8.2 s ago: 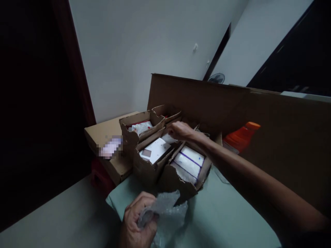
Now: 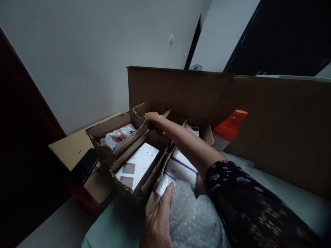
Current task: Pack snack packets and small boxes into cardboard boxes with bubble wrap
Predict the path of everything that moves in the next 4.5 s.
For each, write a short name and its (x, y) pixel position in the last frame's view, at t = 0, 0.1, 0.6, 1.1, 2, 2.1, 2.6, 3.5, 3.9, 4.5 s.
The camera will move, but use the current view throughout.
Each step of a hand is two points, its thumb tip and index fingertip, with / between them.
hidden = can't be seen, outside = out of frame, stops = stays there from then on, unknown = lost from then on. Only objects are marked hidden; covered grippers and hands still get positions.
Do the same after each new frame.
cardboard box of purple-edged white packets: (177, 172) (177, 172) (177, 172) (177, 172) (177, 172) (177, 172) (177, 172) (177, 172) (194, 195) outside
bunch of bubble wrap: (194, 219) (196, 223) (201, 229) (192, 221) outside hidden outside stops
left hand: (185, 236)/(170, 182) (188, 240)/(173, 185) (192, 243)/(173, 184) (184, 232)/(169, 186) outside/(203, 238) unknown

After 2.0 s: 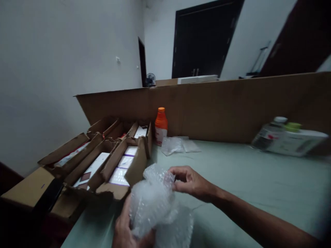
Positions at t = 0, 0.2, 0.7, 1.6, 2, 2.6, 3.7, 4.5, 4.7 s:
cardboard box of purple-edged white packets: (123, 169) (123, 169) (123, 169) (123, 169) (134, 170) (186, 210) (181, 178) (191, 173) (190, 172)
bunch of bubble wrap: (155, 203) (201, 230) (191, 142) stops
right hand: (169, 186)/(167, 183) (209, 221)/(203, 216) (216, 152)/(210, 146) (207, 166)/(203, 167) (209, 165)/(205, 167) (235, 197)/(225, 191) (205, 158)/(201, 156) (217, 187)/(210, 175) (213, 184)/(208, 176)

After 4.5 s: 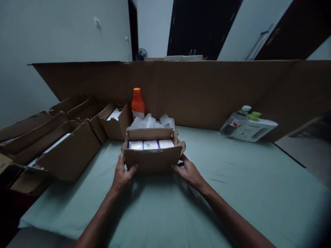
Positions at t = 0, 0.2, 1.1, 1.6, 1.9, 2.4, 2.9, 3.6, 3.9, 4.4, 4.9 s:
cardboard box of purple-edged white packets: (153, 153) (152, 152) (146, 148) stops
bubble wrap sheet: hidden hidden (190, 181) (154, 201) (159, 210) (156, 197) (153, 190) (143, 197) (151, 190) (152, 159) (149, 137)
left hand: (136, 162)/(129, 151) (136, 160)/(128, 146) (140, 207)/(140, 194) (136, 214)/(131, 194) outside/(146, 209) (139, 216)/(141, 200) (134, 204)/(139, 196) (123, 211)/(120, 212) (130, 205)/(128, 192) (115, 181)/(121, 173) (137, 135)/(125, 144)
right hand: (173, 164)/(172, 155) (171, 162)/(170, 156) (186, 199)/(184, 197) (174, 208)/(168, 192) (169, 204)/(165, 190) (151, 227)/(150, 212) (143, 210)/(139, 198) (166, 194)/(166, 192) (174, 197)/(171, 179) (190, 177)/(181, 170) (167, 140)/(169, 143)

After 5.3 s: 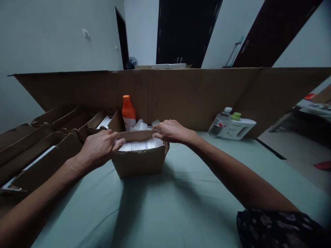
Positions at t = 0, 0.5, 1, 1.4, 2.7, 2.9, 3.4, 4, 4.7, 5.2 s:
cardboard box of purple-edged white packets: (140, 154) (140, 154) (151, 151) (152, 175) (292, 155) (289, 151) (273, 148) stops
cardboard box holding a small white box: (105, 123) (105, 123) (105, 123) (105, 123) (105, 123) (105, 123) (105, 123) (105, 123) (102, 148) (92, 169)
bubble wrap sheet: (140, 145) (139, 146) (149, 142) (151, 169) hidden hidden hidden hidden hidden hidden
left hand: (124, 140)/(119, 146) (96, 163)/(98, 161) (137, 157)/(131, 146) (128, 186)/(122, 169) (173, 194)/(175, 186) (174, 194)/(176, 186) (173, 196)/(178, 188) (109, 145)/(107, 137) (94, 157)/(93, 161) (82, 189)/(53, 184)
right hand: (153, 137)/(155, 138) (175, 149)/(172, 146) (167, 160)/(168, 154) (176, 199)/(178, 176) (290, 166)/outside (284, 162)/outside (202, 181)/(200, 173) (145, 175)/(141, 166) (145, 176)/(142, 167) (148, 172)/(147, 157)

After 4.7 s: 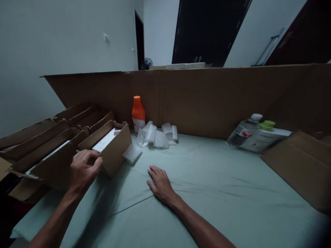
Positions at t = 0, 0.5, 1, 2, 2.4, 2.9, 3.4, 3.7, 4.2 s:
cardboard box holding a small white box: (108, 148) (100, 167) (105, 164) (158, 171) (154, 158) (155, 151) stops
bubble wrap sheet: (133, 154) (133, 154) (142, 158) hidden hidden (190, 167) (143, 228) (135, 231) (145, 218)
left hand: (99, 157)/(98, 160) (86, 187)/(62, 178) (93, 191)/(86, 186) (139, 193)/(137, 179) (139, 176)/(136, 164) (137, 178)/(131, 165) (130, 209)/(131, 187) (145, 223)/(143, 192) (131, 233)/(132, 209)
right hand: (149, 182)/(147, 171) (152, 178)/(153, 161) (143, 154)/(141, 155) (184, 179)/(181, 172) (179, 168)/(177, 161) (189, 175)/(189, 170) (160, 224)/(153, 223) (148, 224)/(140, 220) (162, 185)/(153, 181)

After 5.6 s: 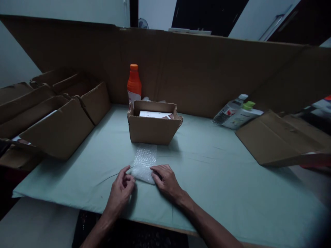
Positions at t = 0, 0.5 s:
left hand: (135, 177)/(130, 167) (134, 184)/(142, 177)

